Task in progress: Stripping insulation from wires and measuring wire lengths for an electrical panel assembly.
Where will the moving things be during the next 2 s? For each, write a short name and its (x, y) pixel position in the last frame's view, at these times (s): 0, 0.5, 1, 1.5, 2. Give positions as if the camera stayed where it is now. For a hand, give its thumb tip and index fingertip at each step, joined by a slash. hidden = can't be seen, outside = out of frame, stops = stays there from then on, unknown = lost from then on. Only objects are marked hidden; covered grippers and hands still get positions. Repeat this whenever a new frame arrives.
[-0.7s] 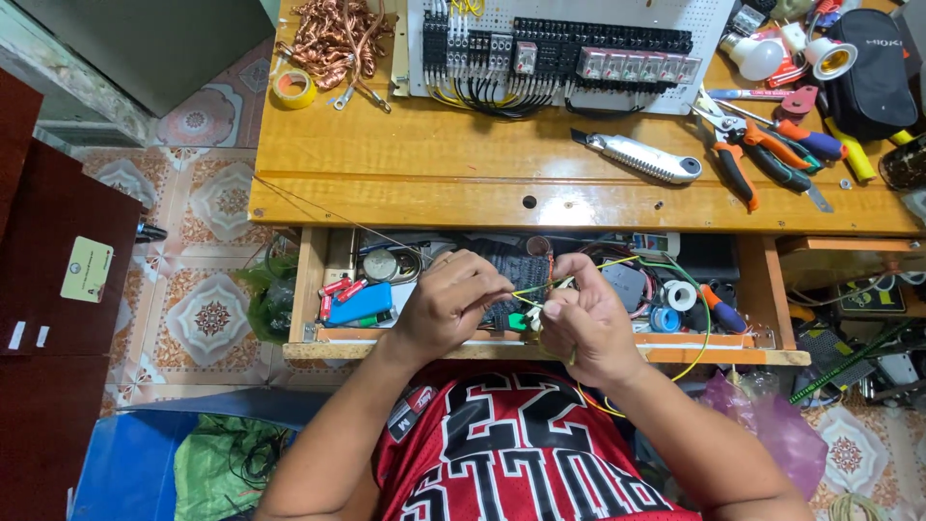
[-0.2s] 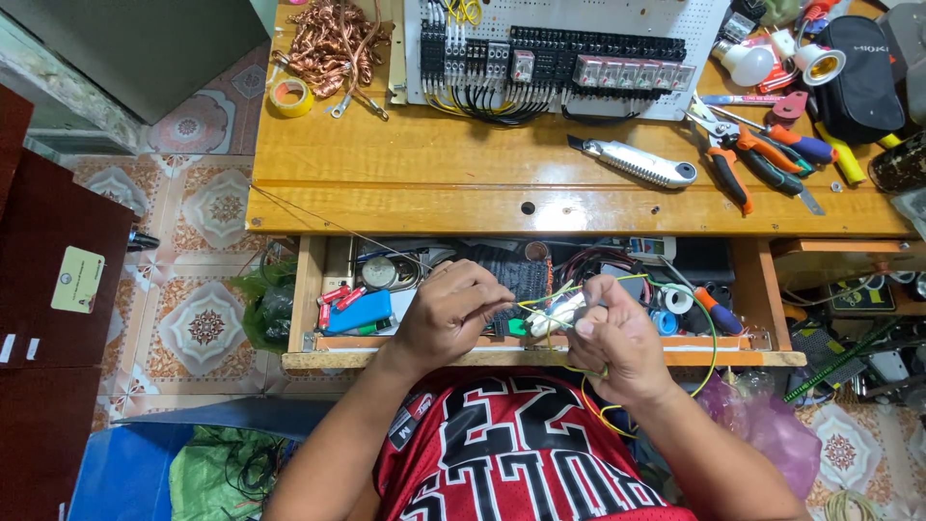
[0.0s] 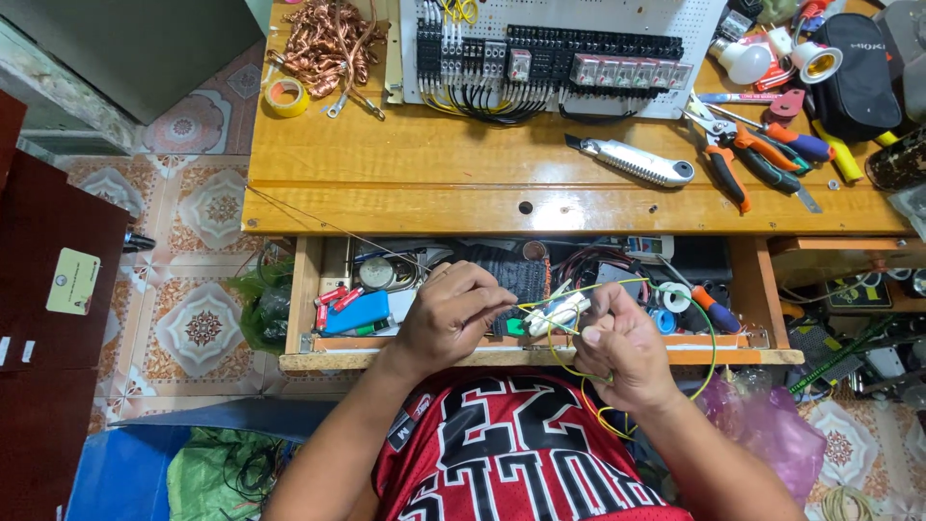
yellow-green insulated wire: (590, 288) (556, 275) (558, 304) (559, 287) (538, 313)
left hand: (512, 299)/(513, 299) (508, 289)/(511, 287) (515, 286)/(520, 278) (511, 288)/(514, 275) (501, 294)/(501, 301)
right hand: (585, 333)/(597, 313) (591, 296)/(589, 267) (581, 326)/(581, 322) (590, 285)/(596, 293) (558, 326)/(561, 325)

